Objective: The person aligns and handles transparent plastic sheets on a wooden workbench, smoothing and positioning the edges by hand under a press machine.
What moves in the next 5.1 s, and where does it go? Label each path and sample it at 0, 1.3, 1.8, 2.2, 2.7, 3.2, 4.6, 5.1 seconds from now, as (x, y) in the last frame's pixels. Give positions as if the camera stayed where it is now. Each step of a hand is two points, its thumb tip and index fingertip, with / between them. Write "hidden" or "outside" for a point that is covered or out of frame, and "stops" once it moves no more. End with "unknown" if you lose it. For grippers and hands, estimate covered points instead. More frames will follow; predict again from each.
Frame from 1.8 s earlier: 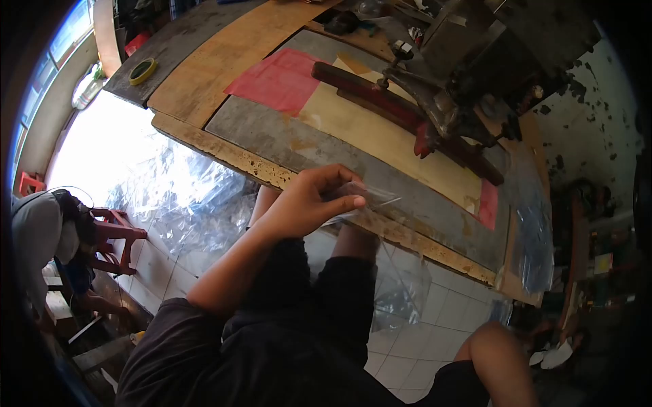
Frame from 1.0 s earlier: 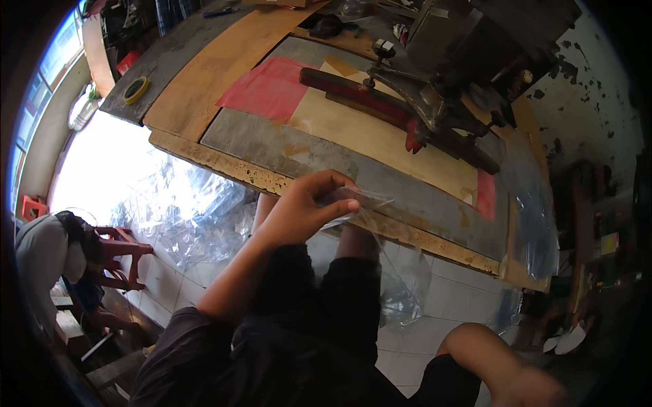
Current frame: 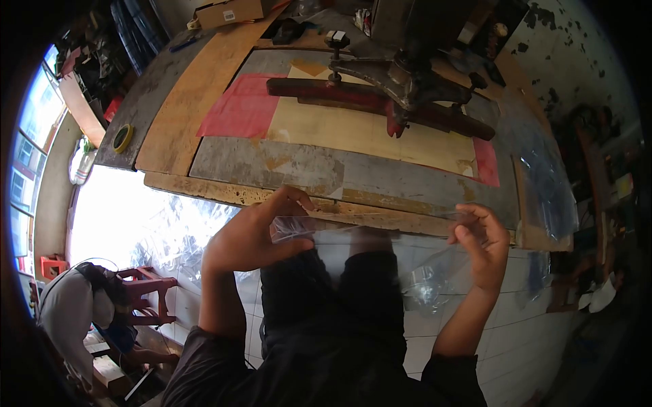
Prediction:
transparent plastic sheet: (372, 249) (377, 206) (376, 206) (375, 205) (378, 201) (377, 203) (383, 196) (384, 194)
left hand: (311, 249)/(305, 221) (309, 181)/(308, 182) (307, 181)/(304, 164) (304, 178)/(300, 150) (317, 169)/(310, 145) (315, 172)/(309, 141) (342, 212)/(337, 173) (357, 220)/(353, 176)
right hand: (459, 228)/(459, 211) (466, 191)/(464, 187) (463, 191)/(461, 185) (462, 189)/(459, 185) (466, 188)/(463, 184) (465, 187)/(462, 183) (430, 213)/(447, 188) (416, 222)/(447, 188)

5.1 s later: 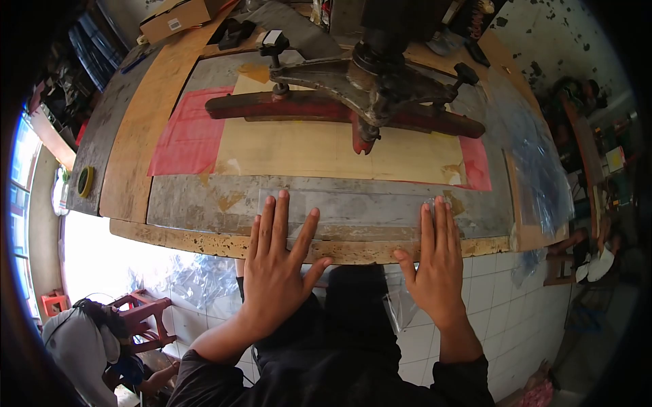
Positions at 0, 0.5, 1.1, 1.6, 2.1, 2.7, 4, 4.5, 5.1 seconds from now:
left hand: (326, 259)/(315, 211) (340, 266)/(312, 210) (348, 272)/(331, 214) (361, 272)/(345, 214) (339, 264)/(339, 216) (322, 256)/(311, 212) (344, 260)/(315, 209) (389, 268)/(379, 211) unknown
right hand: (396, 252)/(430, 208) (393, 250)/(430, 207) (394, 254)/(431, 203) (371, 250)/(389, 200) (387, 256)/(404, 206) (389, 257)/(399, 209) (388, 256)/(401, 209) (415, 248)/(427, 196) (497, 213)/(469, 189)

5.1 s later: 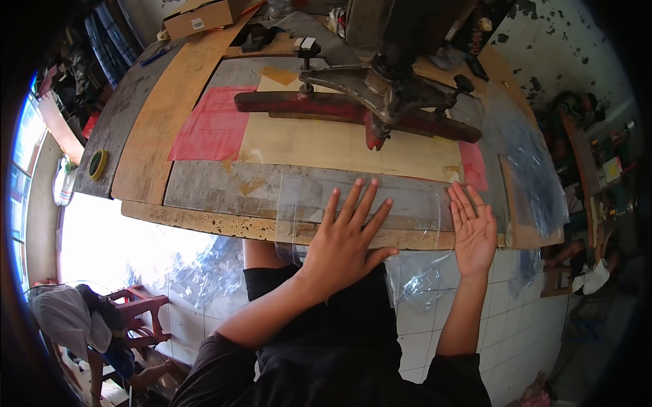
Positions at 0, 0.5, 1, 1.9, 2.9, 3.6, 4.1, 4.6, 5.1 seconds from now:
transparent plastic sheet: (365, 219) (365, 222) (365, 225) (393, 327) (384, 308) (373, 295) (373, 299) (372, 304) (377, 297)
right hand: (493, 205)/(467, 185) (519, 186)/(492, 219) (442, 236)/(457, 229) (408, 334)/(436, 319) (396, 311)/(408, 294) (402, 288)/(405, 277) (404, 288)/(399, 282) (395, 288)/(397, 284) (422, 268)/(420, 268)

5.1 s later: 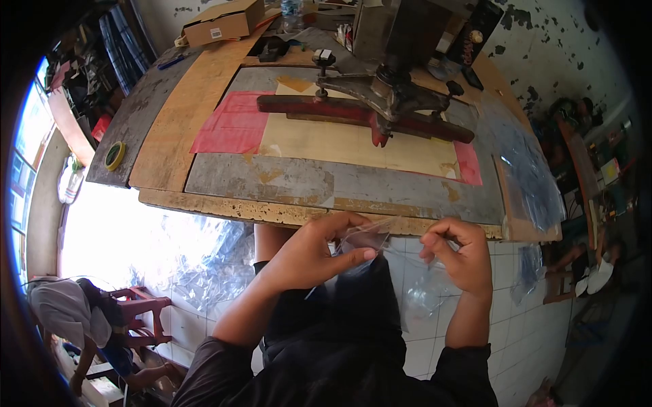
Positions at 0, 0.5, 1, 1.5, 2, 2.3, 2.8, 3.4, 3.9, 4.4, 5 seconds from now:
transparent plastic sheet: (385, 265) (387, 267) (389, 263) (367, 227) (364, 211) (364, 214) (366, 217) (373, 231) (375, 231) (374, 230) (376, 240)
left hand: (374, 245)/(372, 238) (379, 242)/(374, 244) (377, 260)/(360, 252) (295, 222)/(291, 207) (298, 186)/(293, 167) (298, 190)/(295, 172) (311, 199)/(309, 183) (342, 210)/(338, 207) (347, 211)/(343, 208) (345, 207)/(335, 210) (366, 230)/(356, 221)
right hand: (423, 239)/(422, 240) (405, 226)/(404, 224) (408, 233)/(412, 222) (453, 198)/(451, 188) (450, 194)/(441, 179) (445, 195)/(440, 188) (443, 202)/(444, 198) (444, 208)/(446, 204) (444, 208)/(445, 204) (444, 208)/(444, 203) (433, 214)/(432, 209)

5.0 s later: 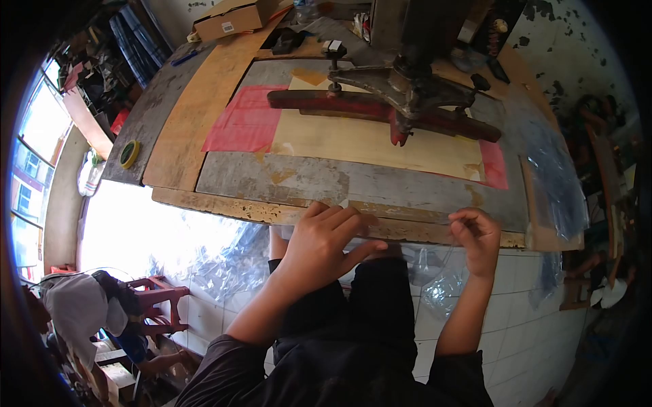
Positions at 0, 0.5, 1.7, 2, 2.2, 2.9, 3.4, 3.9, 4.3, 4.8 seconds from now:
transparent plastic sheet: (389, 249) (380, 276) (370, 292) (373, 289) (374, 285) (370, 289) (371, 287) (372, 284) stops
left hand: (378, 239)/(368, 230) (361, 250)/(356, 252) (396, 287)/(388, 275) (397, 286)/(390, 273) (393, 278)/(387, 266) (393, 285)/(386, 275) (394, 284)/(388, 273) (396, 274)/(393, 264) (391, 267)/(388, 259) (398, 273)/(396, 262)
right hand: (453, 223)/(452, 217) (448, 261)/(447, 238) (410, 284)/(421, 268) (409, 283)/(423, 267) (410, 280)/(429, 258) (410, 285)/(422, 270) (405, 282)/(417, 263) (416, 274)/(431, 249) (429, 265)/(443, 247) (405, 275)/(417, 254)

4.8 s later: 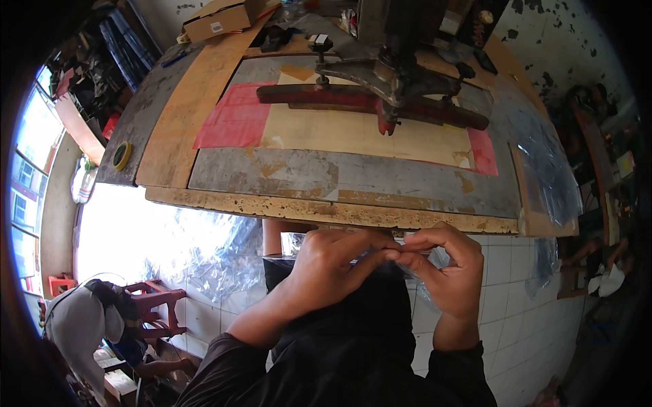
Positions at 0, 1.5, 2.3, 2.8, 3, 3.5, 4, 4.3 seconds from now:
transparent plastic sheet: (365, 265) (370, 212) (364, 216) (431, 275) (470, 311) (485, 234) (424, 257) (422, 261)
left hand: (390, 258)/(387, 246) (310, 182)/(304, 157) (297, 178)/(300, 156) (324, 273)/(322, 252) (355, 350)/(358, 340) (414, 385)/(449, 383) (314, 277)/(275, 221) (339, 268)/(331, 206)
right hand: (396, 258)/(408, 237) (451, 181)/(448, 185) (453, 193)/(451, 186) (539, 223)/(540, 218) (599, 225)/(604, 209) unknown

